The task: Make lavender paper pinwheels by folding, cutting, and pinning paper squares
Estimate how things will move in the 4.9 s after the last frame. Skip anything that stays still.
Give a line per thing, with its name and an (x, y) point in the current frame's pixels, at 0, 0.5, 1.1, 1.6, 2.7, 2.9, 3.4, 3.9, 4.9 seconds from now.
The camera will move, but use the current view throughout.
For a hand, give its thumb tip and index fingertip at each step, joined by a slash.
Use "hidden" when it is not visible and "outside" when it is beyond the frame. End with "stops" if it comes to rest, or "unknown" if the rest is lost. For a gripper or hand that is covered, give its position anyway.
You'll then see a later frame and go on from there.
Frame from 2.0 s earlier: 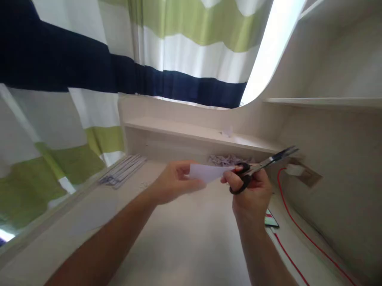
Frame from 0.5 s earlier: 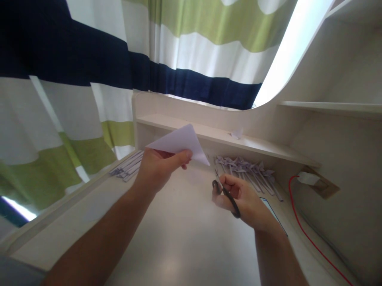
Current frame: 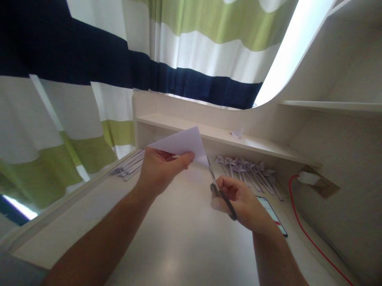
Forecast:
lavender paper square: (184, 144) (185, 143) (185, 143) (188, 145) (195, 183) (194, 185) (193, 186) (196, 188) (211, 183)
black-handled scissors: (217, 187) (217, 187) (217, 186) (219, 186) (206, 216) (207, 218) (206, 224) stops
left hand: (194, 155)/(191, 154) (196, 156)/(193, 158) (196, 153)/(190, 161) (198, 154)/(192, 162) (201, 195)/(197, 198) (200, 198)/(197, 199) (196, 198)/(195, 201) (197, 201)/(198, 202) (216, 176)/(213, 181)
right hand: (206, 205)/(218, 199) (206, 206)/(219, 199) (207, 200)/(221, 198) (206, 198)/(222, 197) (209, 223)/(213, 221) (210, 227)/(212, 225) (213, 236)/(217, 236) (213, 190)/(209, 189) (213, 188)/(211, 183)

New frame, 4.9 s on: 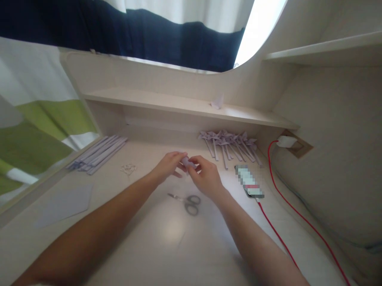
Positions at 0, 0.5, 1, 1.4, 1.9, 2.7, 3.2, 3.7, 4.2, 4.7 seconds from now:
lavender paper square: (187, 162) (181, 155) (183, 151) (186, 151) (188, 152) (178, 144) (178, 142) (185, 148) (188, 160) (186, 164)
left hand: (190, 153)/(189, 159) (183, 146)/(184, 150) (181, 150)/(183, 151) (183, 149)/(184, 149) (181, 153)/(187, 149) (172, 145)/(175, 141) (172, 142)/(173, 140) (179, 149)/(182, 145) (178, 157)/(183, 152) (170, 157)/(180, 153)
right hand: (189, 167)/(187, 162) (188, 156)/(186, 156) (193, 150)/(197, 147) (189, 151)/(190, 150) (192, 151)/(193, 149) (189, 161)/(187, 153) (184, 163)/(186, 167) (191, 154)/(192, 143) (192, 155)/(191, 151) (199, 159)/(192, 156)

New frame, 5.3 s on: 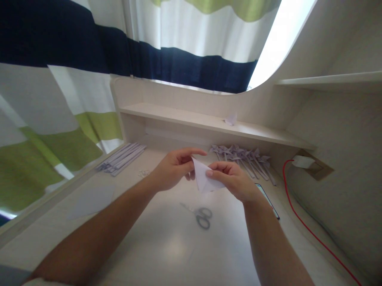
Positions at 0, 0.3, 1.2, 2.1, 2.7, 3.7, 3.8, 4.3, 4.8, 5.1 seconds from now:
lavender paper square: (204, 177) (213, 163) (214, 158) (215, 167) (208, 180) (207, 172) (206, 171) (202, 180) (199, 176) (199, 179)
left hand: (198, 166)/(206, 155) (210, 171)/(205, 173) (208, 166)/(205, 174) (199, 168)/(193, 175) (197, 167)/(192, 171) (206, 168)/(200, 174) (205, 169)/(200, 174) stops
right hand: (206, 174)/(206, 177) (215, 159)/(212, 164) (212, 159)/(215, 160) (238, 168)/(217, 146) (225, 190)/(211, 182) (210, 180)/(205, 179) (211, 179)/(209, 176) (215, 187)/(209, 186) (211, 186)/(206, 186) (210, 190)/(207, 190)

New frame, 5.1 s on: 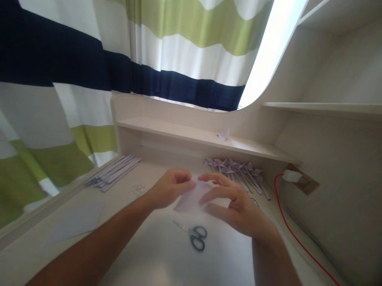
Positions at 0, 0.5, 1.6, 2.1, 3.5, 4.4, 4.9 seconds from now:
right hand: (204, 208)/(201, 209) (207, 201)/(203, 201) (208, 195)/(203, 197) (208, 200)/(203, 201) (209, 209)/(204, 202) (207, 203)/(204, 204) (211, 188)/(212, 193)

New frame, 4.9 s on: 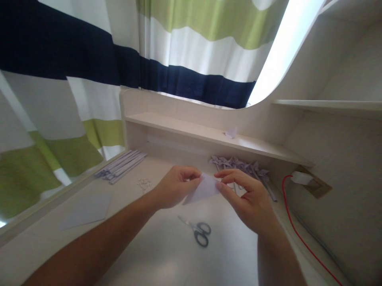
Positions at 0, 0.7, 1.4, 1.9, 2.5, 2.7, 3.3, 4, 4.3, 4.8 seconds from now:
lavender paper square: (203, 188) (204, 188) (206, 187) (207, 185) (211, 178) (210, 178) (212, 171) (210, 175) (207, 178) (206, 181)
left hand: (209, 181)/(206, 186) (204, 176)/(204, 188) (207, 181)/(207, 185) (207, 182)/(207, 183) (208, 182)/(211, 181) (208, 181)/(209, 179) (207, 180)/(202, 168) (207, 187)/(203, 181) (206, 173)/(205, 172) (205, 176)/(204, 175)
right hand: (219, 185)/(220, 190) (219, 184)/(219, 191) (216, 185)/(218, 190) (216, 184)/(219, 189) (220, 180)/(223, 184) (219, 181)/(223, 184) (223, 175)/(226, 179) (220, 178)/(224, 182) (216, 182)/(220, 186) (215, 184)/(219, 189)

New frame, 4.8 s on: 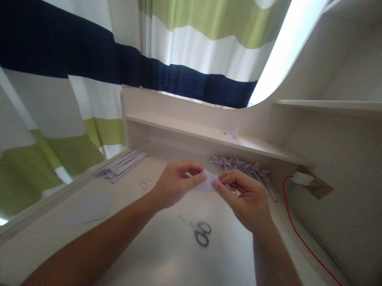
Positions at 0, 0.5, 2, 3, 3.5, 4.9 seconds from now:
lavender paper square: (207, 181) (205, 184) (206, 187) (210, 179) (208, 172) (211, 183)
left hand: (207, 176)/(205, 175) (206, 176)/(206, 177) (203, 181)/(202, 184) (204, 182)/(201, 185) (205, 174)/(200, 178) (207, 184)/(201, 186)
right hand: (216, 184)/(220, 189) (214, 185)/(219, 191) (221, 183)/(222, 185) (209, 189)/(208, 190) (207, 187)/(209, 195) (215, 182)/(213, 187)

